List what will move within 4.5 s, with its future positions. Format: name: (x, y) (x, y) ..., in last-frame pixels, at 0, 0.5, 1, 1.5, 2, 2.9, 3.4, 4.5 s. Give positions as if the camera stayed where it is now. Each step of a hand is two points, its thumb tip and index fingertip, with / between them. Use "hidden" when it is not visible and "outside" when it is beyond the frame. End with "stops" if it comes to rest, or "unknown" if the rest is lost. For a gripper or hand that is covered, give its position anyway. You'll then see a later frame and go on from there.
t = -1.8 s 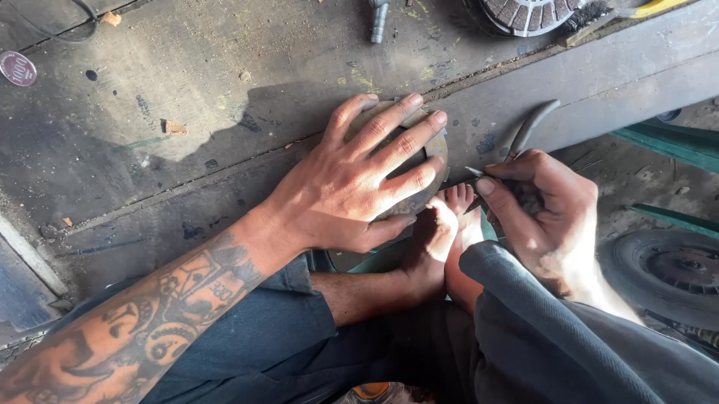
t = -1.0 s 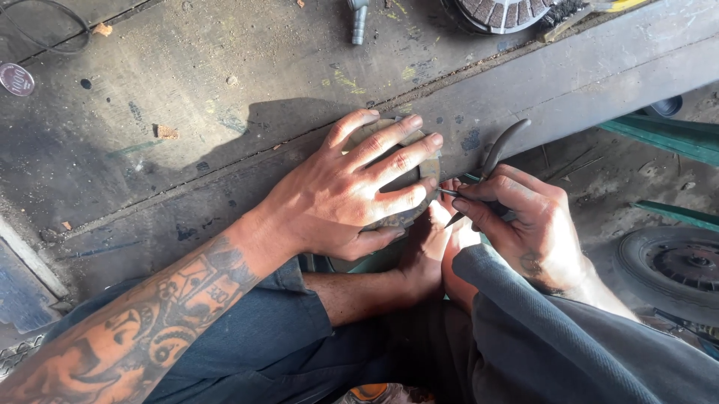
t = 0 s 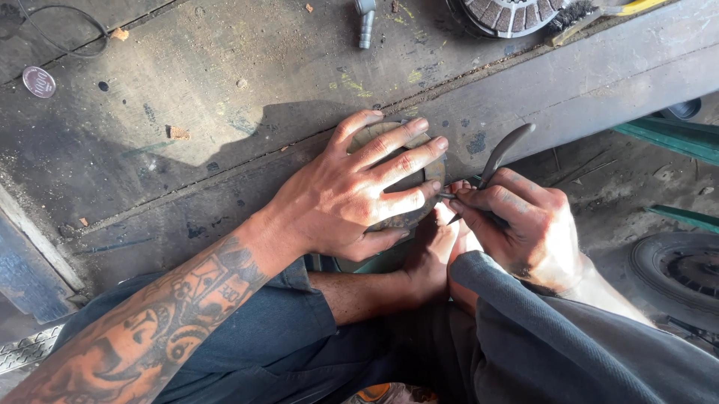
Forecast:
flat clutch plate ring: (392, 175) (392, 175) (393, 175) (393, 176) (398, 195) (393, 191) (377, 180) (381, 172)
gray-handled pliers: (482, 184) (481, 184) (481, 186) (486, 179) (498, 192) (496, 182) (529, 172) (492, 146)
left hand: (416, 230)/(435, 188) (418, 228)/(438, 186) (419, 226)/(438, 186) (408, 229)/(434, 187) (415, 244)/(444, 183) (415, 246)/(448, 187) (381, 238)/(433, 182) (378, 227)/(415, 137)
right hand: (451, 202)/(459, 199) (449, 203)/(457, 199) (451, 203)/(455, 200) (457, 203)/(457, 200) (469, 220)/(475, 210) (467, 217)/(471, 207) (506, 205)/(507, 186) (484, 184)/(505, 139)

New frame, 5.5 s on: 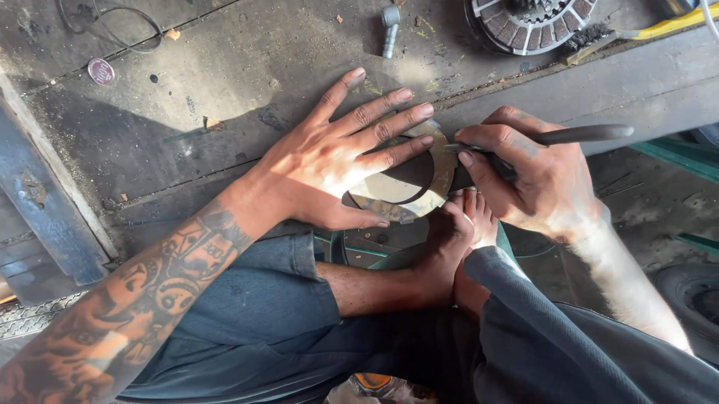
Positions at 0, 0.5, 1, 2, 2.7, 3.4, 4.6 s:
right hand: (468, 150)/(462, 136) (474, 148)/(469, 140) (472, 148)/(468, 138) (469, 142)/(471, 133) (470, 141)/(473, 125) (466, 148)/(469, 126) (461, 148)/(469, 134)

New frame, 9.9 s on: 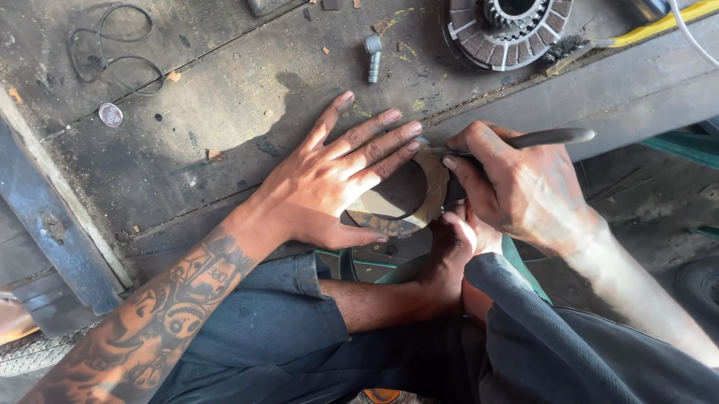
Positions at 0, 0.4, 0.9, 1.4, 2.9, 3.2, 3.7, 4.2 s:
right hand: (454, 159)/(463, 147) (453, 171)/(471, 165) (454, 169)/(470, 161) (457, 163)/(462, 146) (455, 161)/(460, 149) (455, 168)/(461, 157) (460, 158)/(461, 149) (455, 161)/(462, 148)

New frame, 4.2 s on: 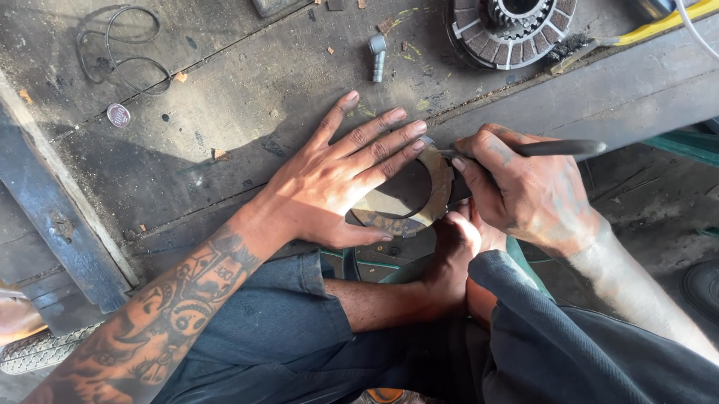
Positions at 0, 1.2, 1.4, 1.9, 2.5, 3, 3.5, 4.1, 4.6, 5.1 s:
gray-handled pliers: (509, 153) (509, 154) (511, 152) (512, 154) (513, 156) (514, 151) (563, 112) (559, 111) (567, 111) (550, 101)
left hand: (395, 239)/(425, 141) (394, 238)/(423, 142) (395, 238)/(423, 141) (396, 240)/(421, 142) (397, 238)/(423, 141) (397, 240)/(423, 141) (399, 238)/(436, 164) (433, 238)/(437, 135) (377, 180)/(413, 159) (502, 307)/(488, 268)
right hand: (460, 159)/(467, 146) (461, 165)/(461, 154) (464, 161)/(463, 151) (466, 168)/(464, 153) (465, 167)/(463, 151) (464, 165)/(464, 150) (501, 130)/(515, 112) (500, 131)/(513, 113) (514, 131)/(523, 110) (535, 140)/(531, 123)

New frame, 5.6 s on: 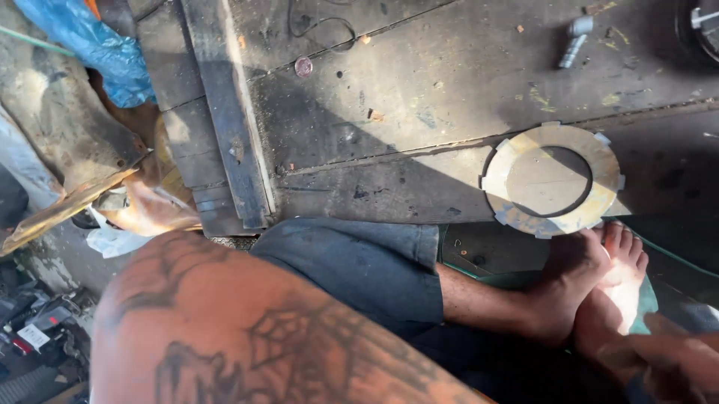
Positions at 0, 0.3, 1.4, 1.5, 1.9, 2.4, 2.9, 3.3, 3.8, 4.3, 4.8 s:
flat clutch plate ring: (552, 181) (552, 181) (553, 178) (554, 178) (550, 179) (546, 178) (532, 175) (533, 170) (537, 169) (539, 161) (536, 158)
thin screwdriver with dark handle: outside outside outside outside outside outside outside outside outside outside (689, 210)
left hand: (601, 252)/(607, 244) (566, 313)/(575, 294) (509, 241)/(563, 155) (512, 239)/(564, 146) (507, 235)/(564, 134) (510, 235)/(567, 148) (486, 218)/(554, 165) (483, 202)/(553, 151) (489, 200)/(550, 152) (511, 207)/(569, 128) (528, 227)/(560, 105)
right hand: (604, 366)/(605, 354) (542, 296)/(549, 287) (667, 181)/(674, 159) (662, 179)/(663, 158) (665, 170)/(672, 154) (675, 170)/(686, 145) outside outside outside outside (703, 239)/(680, 197)

